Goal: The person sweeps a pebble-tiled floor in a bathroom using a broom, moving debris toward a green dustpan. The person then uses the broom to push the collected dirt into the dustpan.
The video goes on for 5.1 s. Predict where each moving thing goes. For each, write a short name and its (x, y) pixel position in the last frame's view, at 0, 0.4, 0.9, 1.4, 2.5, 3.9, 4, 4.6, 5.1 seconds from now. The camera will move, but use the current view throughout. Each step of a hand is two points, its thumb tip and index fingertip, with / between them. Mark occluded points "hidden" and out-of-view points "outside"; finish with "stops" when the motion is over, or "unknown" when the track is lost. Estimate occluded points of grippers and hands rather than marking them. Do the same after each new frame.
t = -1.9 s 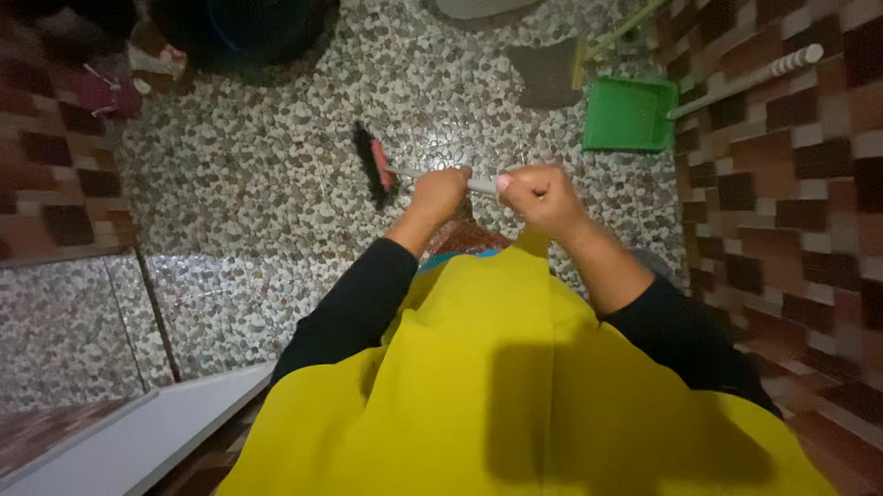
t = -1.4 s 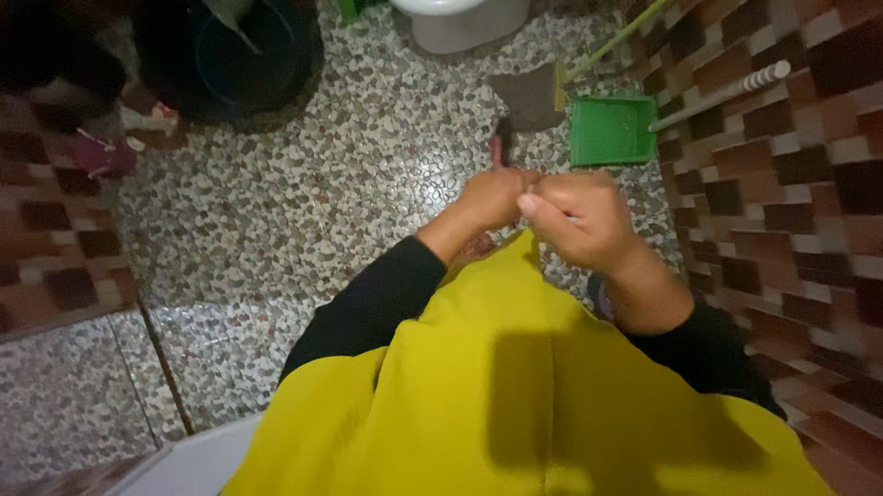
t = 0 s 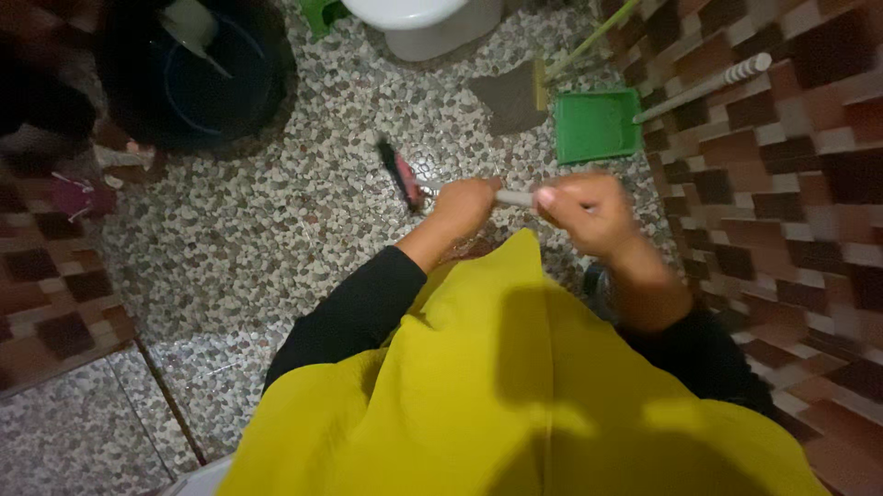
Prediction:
broom with grey handle and black bristles: (418, 190) (489, 167) (547, 180) (592, 146) (588, 190) (553, 185) (558, 182) (567, 165) (569, 169)
left hand: (492, 201)/(495, 193) (553, 186)/(554, 175) (614, 190)/(620, 173) (619, 179)/(622, 169) (654, 209)/(659, 200) (568, 213)/(567, 206) (573, 212)/(574, 203) (582, 204)/(581, 191) (585, 192)/(589, 174)
right hand: (546, 192)/(545, 212) (568, 171)/(571, 187) (760, 180)/(757, 218) (672, 202)/(682, 212) outside/(872, 245) (609, 216)/(613, 230) (610, 215)/(613, 224) (591, 193)/(604, 203) (658, 185)/(627, 164)

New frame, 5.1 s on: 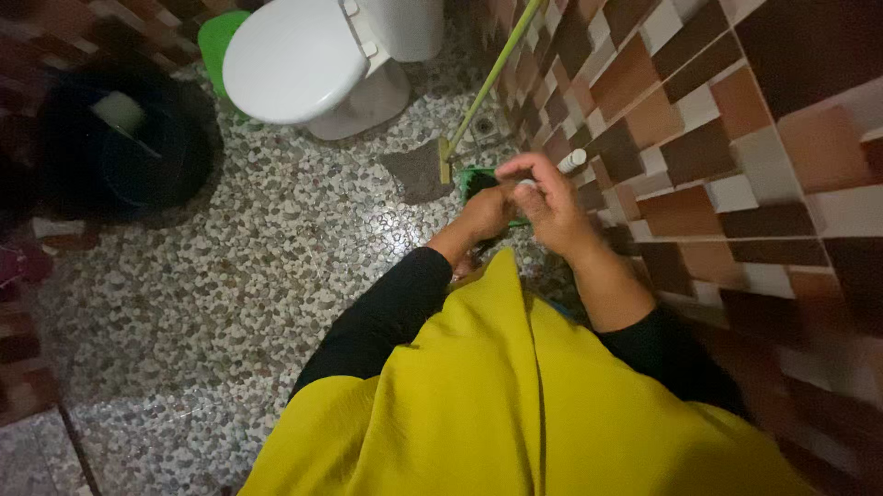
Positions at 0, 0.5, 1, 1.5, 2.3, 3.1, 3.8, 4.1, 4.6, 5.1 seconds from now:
broom with grey handle and black bristles: (483, 185) (497, 181) (497, 187) (514, 230) (590, 186) (454, 174) (442, 184) (440, 183) (444, 193) (446, 201)
green dustpan with long white handle: (505, 180) (505, 180) (505, 180) (505, 180) (505, 180) (531, 192) (533, 198) (537, 205) (552, 216) (517, 225)
left hand: (520, 210)/(523, 193) (520, 202)/(519, 187) (528, 208)/(533, 193) (586, 223)/(595, 210) (575, 214)/(577, 191) (470, 184)/(461, 168) (458, 196)/(448, 188) (455, 194)/(447, 189) (453, 205)/(440, 201) (454, 214)/(442, 209)
right hand: (519, 186)/(506, 171) (545, 183)/(549, 181) (532, 211)/(535, 190) (622, 192)/(623, 189) (656, 190)/(640, 180) (596, 191)/(606, 176) (606, 197)/(609, 190) (601, 201)/(601, 197) (606, 205)/(604, 201) (569, 210)/(568, 202)

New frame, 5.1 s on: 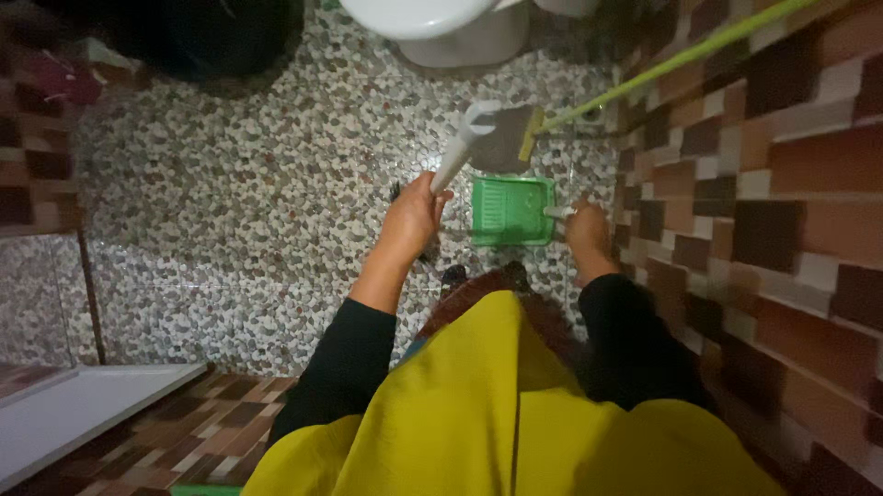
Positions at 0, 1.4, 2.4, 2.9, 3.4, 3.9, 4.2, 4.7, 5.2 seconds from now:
broom with grey handle and black bristles: (443, 176) (461, 161) (458, 224) (409, 237) (342, 267) (417, 203) (441, 211) (452, 197) (437, 173)
green dustpan with long white handle: (515, 211) (484, 200) (484, 200) (484, 200) (484, 200) (484, 200) (484, 200) (445, 180) (459, 166)
left hand: (447, 194)/(436, 183) (491, 189)/(497, 183) (518, 246)/(513, 240) (465, 250)/(464, 244) (443, 256)/(434, 249) (453, 232)/(455, 218) (436, 226)/(435, 211) (454, 209)/(452, 197) (444, 198)/(444, 188)
right hand: (574, 213)/(576, 203) (512, 244)/(511, 252) (575, 302)/(585, 321) (449, 276)/(466, 290) (442, 318)/(459, 346) (392, 336)/(403, 276) (497, 204)/(516, 186) (492, 194)/(506, 176) (491, 181)/(501, 165)

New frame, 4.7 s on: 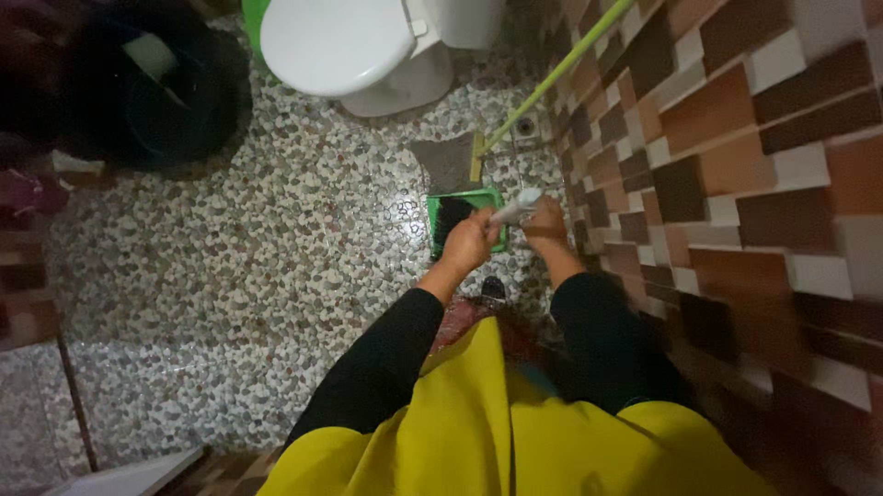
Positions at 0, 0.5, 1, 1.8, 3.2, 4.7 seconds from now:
broom with grey handle and black bristles: (494, 218) (473, 201) (479, 201) (514, 233) (518, 190) (581, 147)
green dustpan with long white handle: (477, 209) (486, 196) (490, 197) (519, 241) (505, 244) (505, 244)
left hand: (497, 228)/(494, 218) (482, 224)/(481, 214) (498, 225)/(502, 213) (508, 248)/(508, 234) (504, 199)/(507, 181) (546, 161)/(553, 128)
right hand: (522, 215)/(533, 198) (518, 205)/(525, 190) (536, 217)/(538, 211) (566, 247)/(575, 241) (528, 178)/(535, 172) (577, 157)/(607, 147)

